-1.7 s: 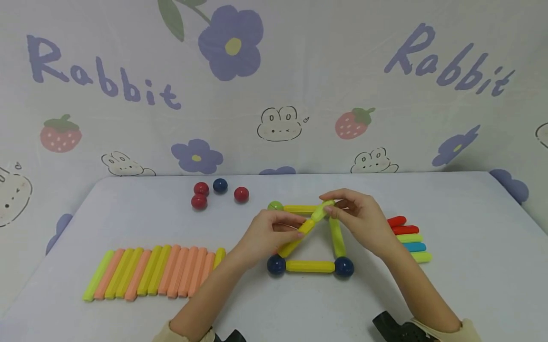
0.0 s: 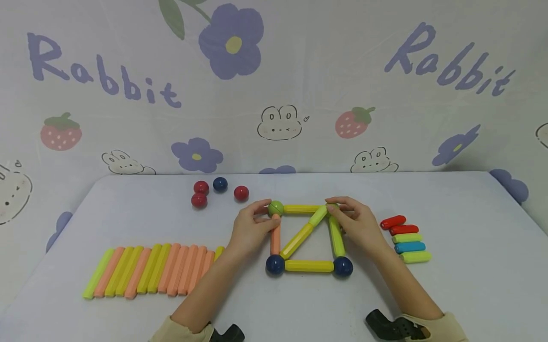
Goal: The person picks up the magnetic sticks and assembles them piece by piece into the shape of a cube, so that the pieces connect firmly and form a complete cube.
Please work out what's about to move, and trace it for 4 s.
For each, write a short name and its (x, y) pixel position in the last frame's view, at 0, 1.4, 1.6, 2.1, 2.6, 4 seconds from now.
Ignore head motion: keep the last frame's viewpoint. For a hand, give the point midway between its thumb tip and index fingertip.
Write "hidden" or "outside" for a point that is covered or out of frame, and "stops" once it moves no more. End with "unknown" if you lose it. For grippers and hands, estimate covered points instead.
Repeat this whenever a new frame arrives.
long yellow magnetic stick: (218, 252) (218, 252) (218, 252) (217, 273) (239, 277) (268, 192)
left hand: (280, 208) (262, 206) (250, 212) (236, 237) (256, 262) (274, 179)

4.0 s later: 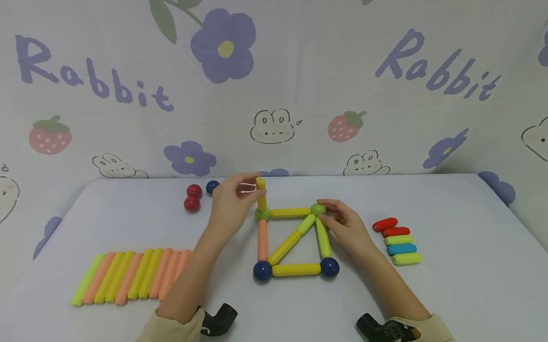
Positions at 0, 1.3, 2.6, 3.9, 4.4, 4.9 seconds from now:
red magnetic ball: (192, 204) (193, 203) (259, 172) stops
long pink magnetic stick: (195, 284) (195, 284) (195, 284) (195, 284) (200, 282) (217, 285)
left hand: (267, 182) (206, 197) (266, 171) (218, 225) (227, 256) (243, 268)

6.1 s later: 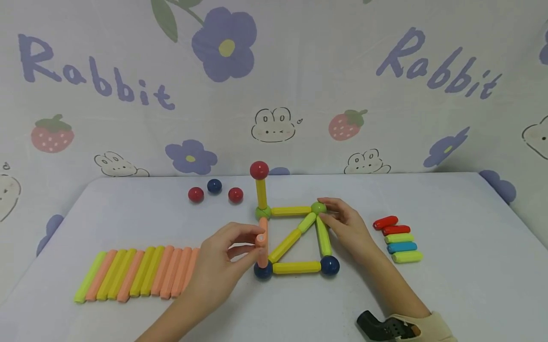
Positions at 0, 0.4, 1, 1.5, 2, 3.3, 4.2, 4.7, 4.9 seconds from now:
red magnetic ball: (235, 195) (235, 195) (235, 195) (235, 195) (239, 199) (248, 212) (261, 227) stops
left hand: (270, 234) (272, 233) (254, 199) (246, 182) (251, 193) (261, 206) (271, 220) (269, 220) (259, 223)

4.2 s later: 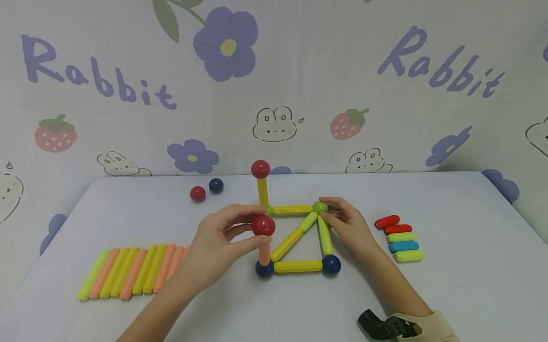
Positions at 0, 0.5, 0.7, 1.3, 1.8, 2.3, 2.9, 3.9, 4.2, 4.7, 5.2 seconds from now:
long pink magnetic stick: (193, 275) (193, 275) (193, 275) (193, 275) (203, 270) (218, 282) (226, 262) (249, 190) (254, 191) (261, 197) (260, 196)
left hand: (272, 220) (270, 219) (261, 222) (218, 238) (227, 246) (237, 267) (241, 237) (251, 173) (256, 178) (264, 185) (263, 184)

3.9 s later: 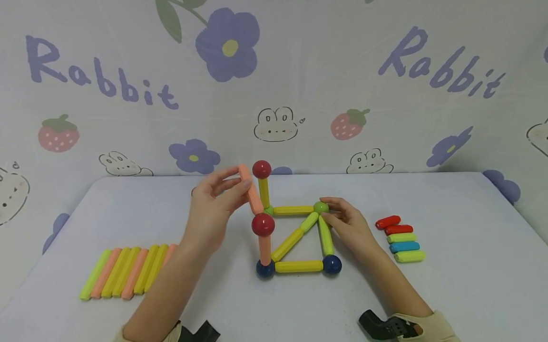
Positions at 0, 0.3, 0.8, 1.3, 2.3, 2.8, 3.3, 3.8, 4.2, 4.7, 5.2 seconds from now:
long pink magnetic stick: (251, 189) (255, 191) (262, 197) stops
long pink magnetic stick: (184, 265) (184, 265) (184, 265) (184, 265) (184, 265) (184, 265) (206, 277) (210, 281) (233, 278) (264, 295) (291, 280)
short red magnetic stick: (388, 221) (388, 221) (388, 221) (388, 221) (388, 221) (388, 221) (388, 221) (383, 217) (380, 212) (372, 210) (359, 211)
left hand: (252, 173) (257, 178) (265, 185) (264, 184) (216, 217) (206, 240) (226, 262) (233, 267) (251, 266) (282, 271) (305, 258)
right hand: (322, 203) (322, 203) (322, 203) (323, 204) (350, 193) (380, 195) (373, 216) (373, 214) (373, 210) (363, 207) (350, 209)

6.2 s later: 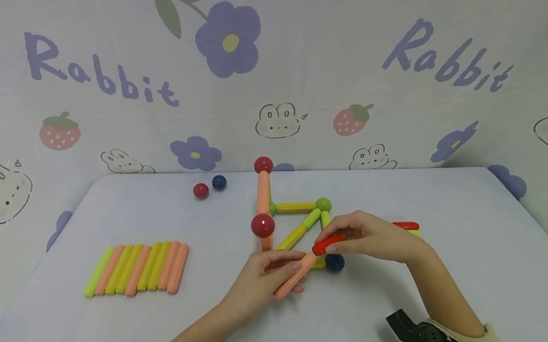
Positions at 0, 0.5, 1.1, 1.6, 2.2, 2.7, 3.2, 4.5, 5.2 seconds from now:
long pink magnetic stick: (295, 276) (296, 276) (296, 277) (295, 282) (293, 313) (260, 319) (239, 271) (255, 216) hidden
short red magnetic stick: (327, 244) (325, 248) (323, 239) (322, 243) (314, 276) (267, 278) (227, 231) (249, 194) (258, 188)
left hand: (306, 249) (305, 249) (305, 250) (308, 253) (307, 282) (275, 282) (247, 242) (262, 198) (266, 175)
right hand: (323, 242) (324, 245) (323, 230) (323, 221) (325, 208) stops

